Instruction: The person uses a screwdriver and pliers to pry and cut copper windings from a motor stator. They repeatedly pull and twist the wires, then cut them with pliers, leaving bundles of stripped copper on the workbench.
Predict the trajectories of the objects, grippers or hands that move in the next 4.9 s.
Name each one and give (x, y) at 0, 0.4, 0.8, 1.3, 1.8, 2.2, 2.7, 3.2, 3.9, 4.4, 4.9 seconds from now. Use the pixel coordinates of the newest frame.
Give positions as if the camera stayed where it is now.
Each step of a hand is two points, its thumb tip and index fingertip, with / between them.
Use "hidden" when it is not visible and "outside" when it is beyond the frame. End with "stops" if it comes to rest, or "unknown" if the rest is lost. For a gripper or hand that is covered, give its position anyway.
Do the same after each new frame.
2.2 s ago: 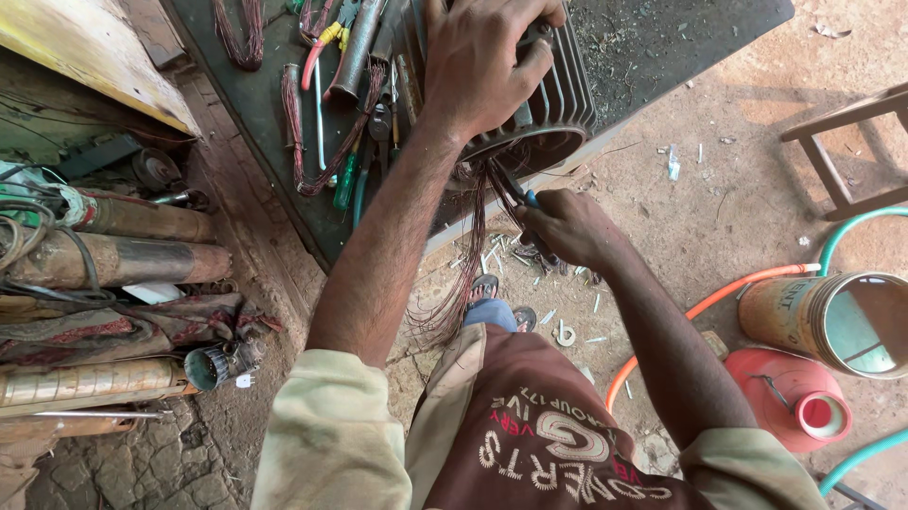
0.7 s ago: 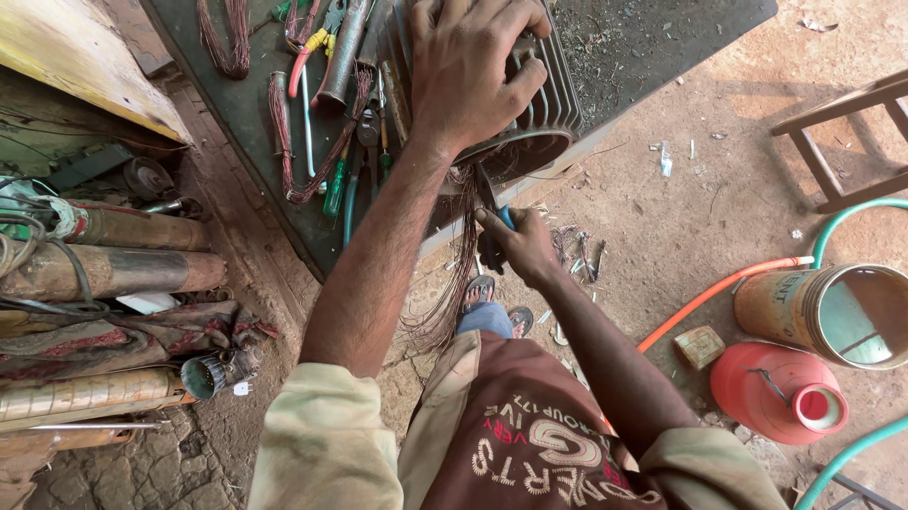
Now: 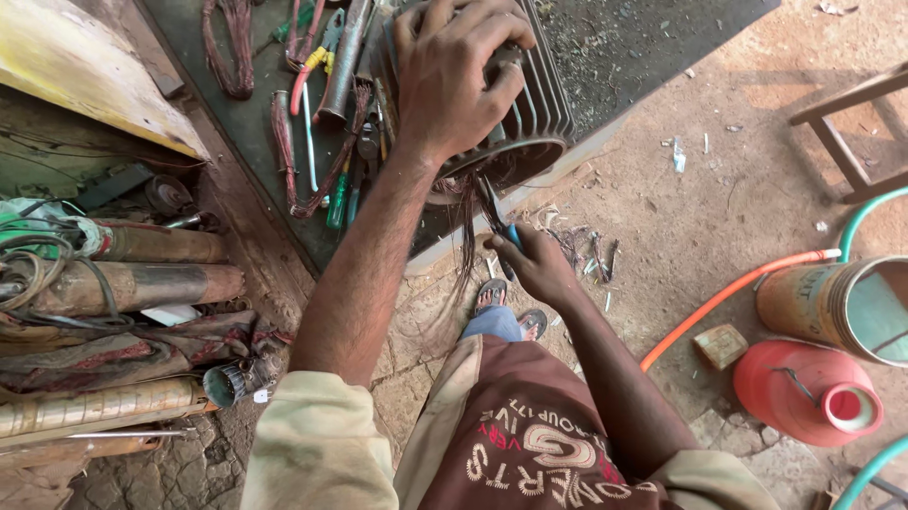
blue-handled pliers: (504, 229) (492, 225) (489, 222) (486, 218) (486, 220) (510, 240) (504, 242) (490, 227) (486, 218) (483, 225) (497, 234)
bundle of loose copper wire strands: (468, 241) (464, 249) (466, 251) (464, 252) (462, 246) (468, 245) (465, 252) (465, 252) (464, 269) (459, 255) (465, 256)
right hand: (497, 240)/(495, 249) (495, 225)/(492, 244) (495, 221)/(483, 240) (477, 223)/(480, 248) (475, 228)/(483, 254) (501, 255)/(492, 250) (504, 254)/(483, 248) (490, 235)/(466, 235) (489, 218)/(466, 240) (472, 232)/(475, 253) (491, 250)/(497, 275)

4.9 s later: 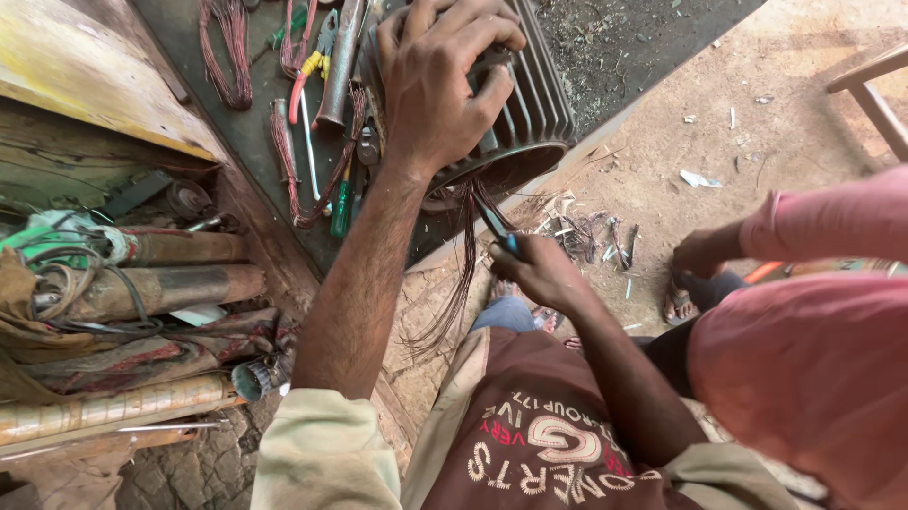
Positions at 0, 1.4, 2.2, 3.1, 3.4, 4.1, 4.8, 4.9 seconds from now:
blue-handled pliers: (501, 231) (499, 206) (495, 215) (494, 228) (523, 244) (490, 233) stops
bundle of loose copper wire strands: (468, 255) (464, 259) (454, 251) (462, 260) (466, 257) (465, 271) (459, 275) (454, 283)
finned metal motor stator: (478, 95) (457, 99) (460, 99) (487, 105) stops
left hand: (492, 66)/(510, 51) (521, 59)/(514, 54) (523, 66)/(525, 37) (514, 74)/(528, 51) stops
right hand: (494, 248)/(501, 272) (510, 232)/(526, 205) (478, 222)/(482, 235) (494, 235)/(480, 249) (506, 258)/(520, 272) (502, 226)/(481, 234) (512, 217)/(477, 227) (467, 237)/(467, 235)

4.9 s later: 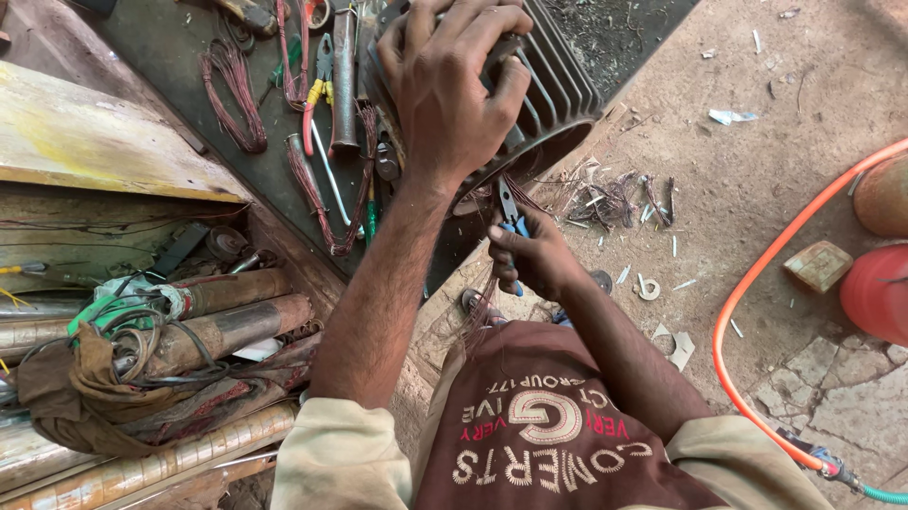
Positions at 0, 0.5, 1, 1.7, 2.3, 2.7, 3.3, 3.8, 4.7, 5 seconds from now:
blue-handled pliers: (512, 220) (504, 213) (540, 207) (534, 197) (527, 198) (521, 204) (538, 206) (524, 198) (521, 210) (534, 218)
bundle of loose copper wire strands: (490, 279) (518, 197) (507, 240) (505, 245) (499, 245) (499, 246) (498, 246) (496, 244) (499, 257) (510, 247)
finned metal motor stator: (485, 88) (486, 91) (480, 88) (475, 89) (464, 89) (467, 89) (466, 94) (462, 95) (468, 97) (470, 97)
right hand: (493, 230)/(492, 227) (483, 234)/(495, 219) (540, 237)/(541, 218) (534, 216)/(528, 200) (528, 214)/(523, 211) (521, 218)/(517, 201) (533, 222)/(531, 202) (527, 214)/(529, 219) (491, 221)/(511, 208) (524, 238)/(537, 246)

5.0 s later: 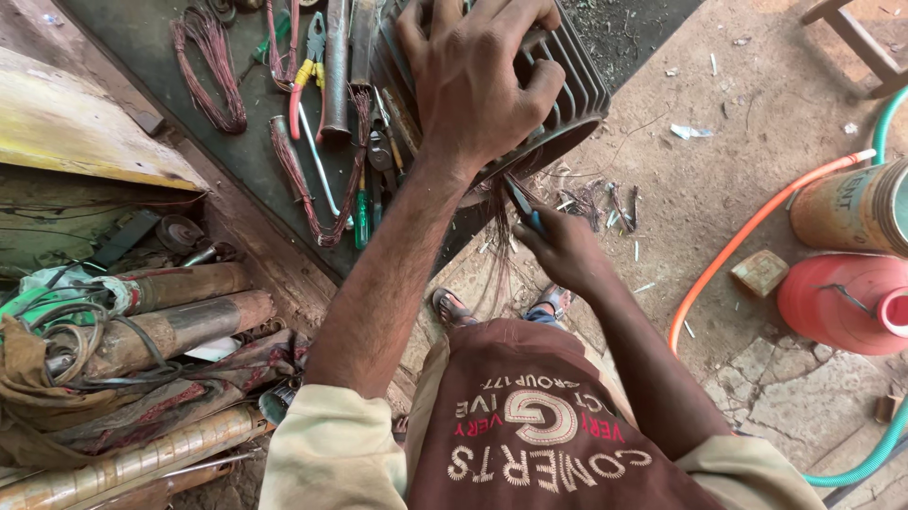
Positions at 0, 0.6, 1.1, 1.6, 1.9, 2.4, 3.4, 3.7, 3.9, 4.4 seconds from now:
blue-handled pliers: (528, 213) (523, 210) (519, 214) (522, 204) (527, 212) (531, 187) (493, 195) (483, 198) stops
bundle of loose copper wire strands: (502, 241) (497, 238) (493, 247) (494, 247) (496, 238) (494, 236) (474, 262) (468, 269) (472, 274) (472, 261)
finned metal motor stator: (492, 84) (490, 82) (490, 86) (491, 85) (482, 87) (477, 85) (430, 108) (446, 103) (446, 110) (438, 96)
left hand: (540, 53)/(544, 23) (534, 52)/(538, 20) (540, 52)/(544, 22) (541, 55)/(548, 25) (532, 50)/(535, 21) (537, 42)/outside (492, 53)/(497, 24) (491, 53)/(497, 23) (491, 60)/(499, 27) (485, 58)/(493, 19)
right hand: (518, 232)/(529, 241) (514, 217)/(511, 230) (499, 224)/(510, 229) (495, 225)/(521, 223) (519, 233)/(533, 247) (555, 213)/(557, 183) (492, 212)/(509, 192) (471, 222)/(497, 173) (472, 217)/(494, 188) (475, 208)/(488, 186)

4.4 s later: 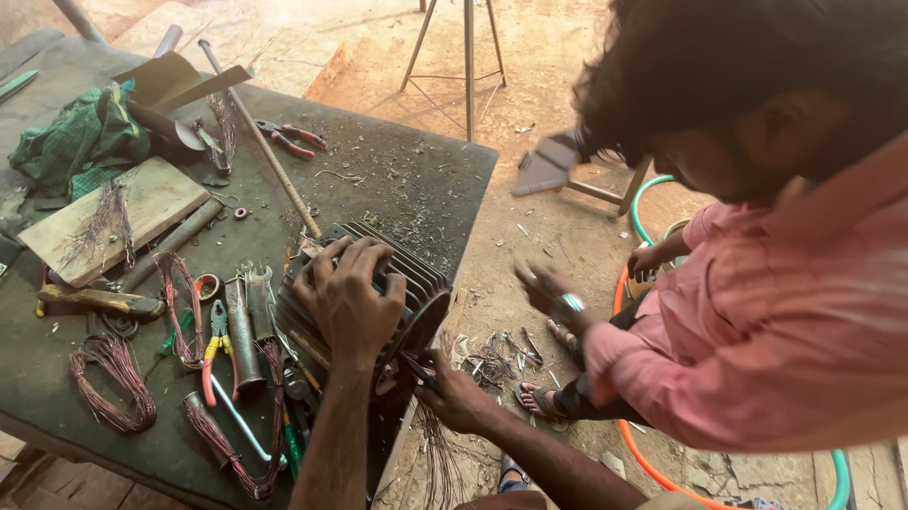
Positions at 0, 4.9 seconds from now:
blue-handled pliers: (424, 375) (441, 387)
bundle of loose copper wire strands: (436, 436) (403, 391)
right hand: (419, 387)/(422, 364) (440, 411)/(437, 413)

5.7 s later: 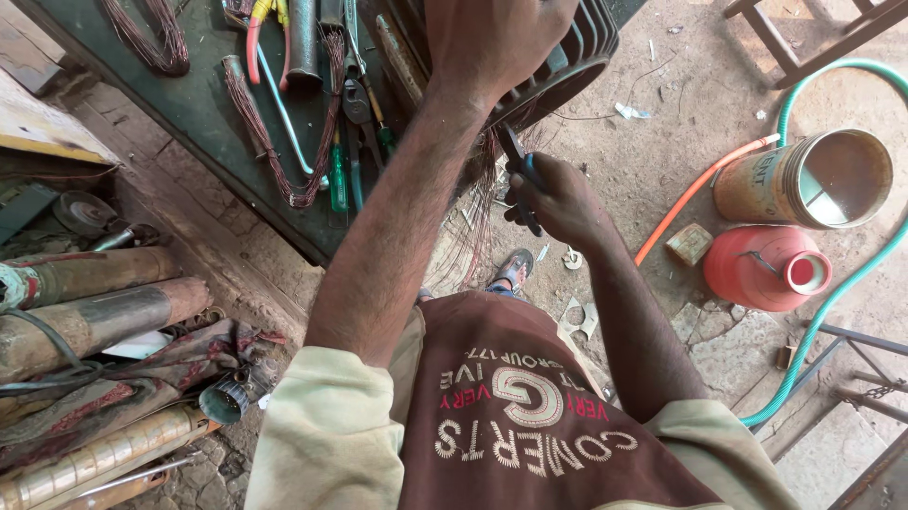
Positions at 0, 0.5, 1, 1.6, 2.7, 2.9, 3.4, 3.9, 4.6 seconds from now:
blue-handled pliers: (522, 164) (522, 137) (506, 143) (541, 132) (556, 143) (562, 146) (589, 183) (555, 171) (525, 145)
bundle of loose copper wire strands: (482, 198) (483, 188) (474, 181) (489, 179) (488, 182) (490, 140) (502, 168) (473, 197) (480, 176)
right hand: (513, 177)/(514, 182) (521, 153)/(531, 165) (480, 162)/(495, 155) (529, 146)/(536, 144) (539, 172)/(538, 159) (547, 179)/(543, 164) (577, 205)/(566, 178) (550, 204)/(552, 190) (526, 168)/(532, 170)

